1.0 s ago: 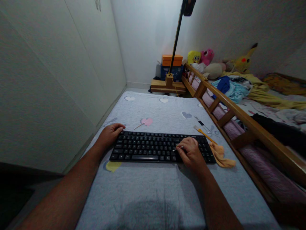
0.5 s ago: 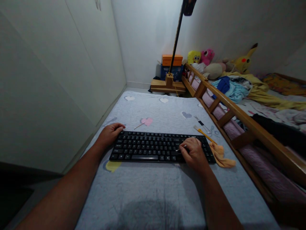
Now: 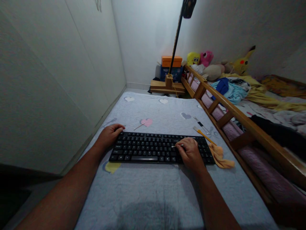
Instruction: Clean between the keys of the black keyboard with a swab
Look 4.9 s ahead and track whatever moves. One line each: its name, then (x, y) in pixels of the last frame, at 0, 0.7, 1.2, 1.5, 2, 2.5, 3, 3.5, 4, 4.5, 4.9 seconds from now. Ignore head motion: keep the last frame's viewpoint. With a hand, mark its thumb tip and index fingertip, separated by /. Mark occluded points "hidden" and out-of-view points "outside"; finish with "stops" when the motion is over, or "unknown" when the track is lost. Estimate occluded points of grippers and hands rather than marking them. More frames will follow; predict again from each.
cotton swab with white tip: (177, 146) (181, 150) (186, 150) (184, 150) (186, 149) (185, 150) (186, 150) (187, 150) (187, 152) (185, 152) (180, 154)
right hand: (178, 145)/(176, 148) (181, 148)/(180, 152) (186, 148)/(185, 152) (183, 148)/(182, 152) (186, 147)/(184, 151) (185, 148)/(184, 152) (186, 148)/(186, 152) (186, 147)/(185, 151) (186, 149)/(186, 154) (185, 150)/(185, 156) (179, 151)/(179, 157)

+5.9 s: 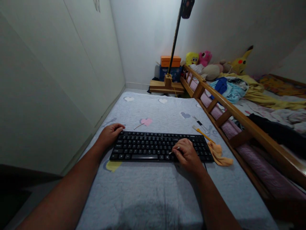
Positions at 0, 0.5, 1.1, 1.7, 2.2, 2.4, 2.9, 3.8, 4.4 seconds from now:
cotton swab with white tip: (175, 150) (175, 148) (176, 148) (181, 148) (185, 148) (186, 148) (187, 149) (174, 152) (172, 148)
right hand: (174, 149)/(173, 153) (175, 147)/(172, 150) (176, 147)/(175, 150) (181, 146)/(180, 150) (184, 146)/(184, 150) (185, 146)/(185, 151) (186, 147)/(186, 152) (173, 150)/(172, 154) (171, 146)/(170, 150)

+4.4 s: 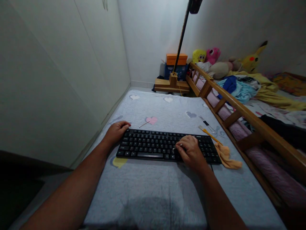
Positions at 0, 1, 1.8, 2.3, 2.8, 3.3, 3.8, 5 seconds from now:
cotton swab with white tip: (178, 148) (180, 147) (177, 151) (175, 149) (174, 147) (172, 147) (173, 147) (172, 151)
right hand: (177, 146)/(176, 150) (179, 145)/(178, 150) (177, 149)/(176, 154) (174, 148)/(173, 152) (173, 146)/(171, 149) (171, 147)/(169, 150) (173, 146)/(171, 149) (171, 149)/(171, 154)

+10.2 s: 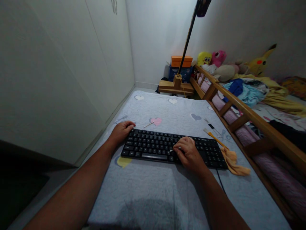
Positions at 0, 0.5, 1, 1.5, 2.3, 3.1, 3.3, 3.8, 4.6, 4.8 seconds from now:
cotton swab with white tip: (175, 149) (175, 153) (172, 153) (173, 154) (171, 151) (171, 149) (169, 149) (166, 149) (171, 150) (171, 150)
right hand: (175, 148)/(174, 152) (174, 151)/(173, 156) (170, 152)/(170, 157) (172, 152)/(170, 157) (170, 150)/(168, 155) (169, 149)/(167, 152) (167, 149)/(166, 152) (165, 148)/(163, 151) (171, 149)/(168, 152) (171, 150)/(168, 152)

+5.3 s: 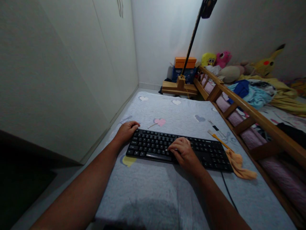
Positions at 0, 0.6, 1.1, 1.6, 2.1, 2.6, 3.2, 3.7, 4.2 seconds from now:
cotton swab with white tip: (171, 150) (176, 152) (174, 153) (170, 153) (170, 150) (169, 150) (167, 147) (165, 147) (170, 148)
right hand: (171, 149)/(168, 152) (175, 150)/(173, 153) (174, 152)/(172, 157) (169, 152)/(167, 156) (169, 149)/(167, 152) (168, 150)/(166, 154) (166, 146)/(164, 150) (164, 146)/(162, 150) (170, 147)/(168, 151)

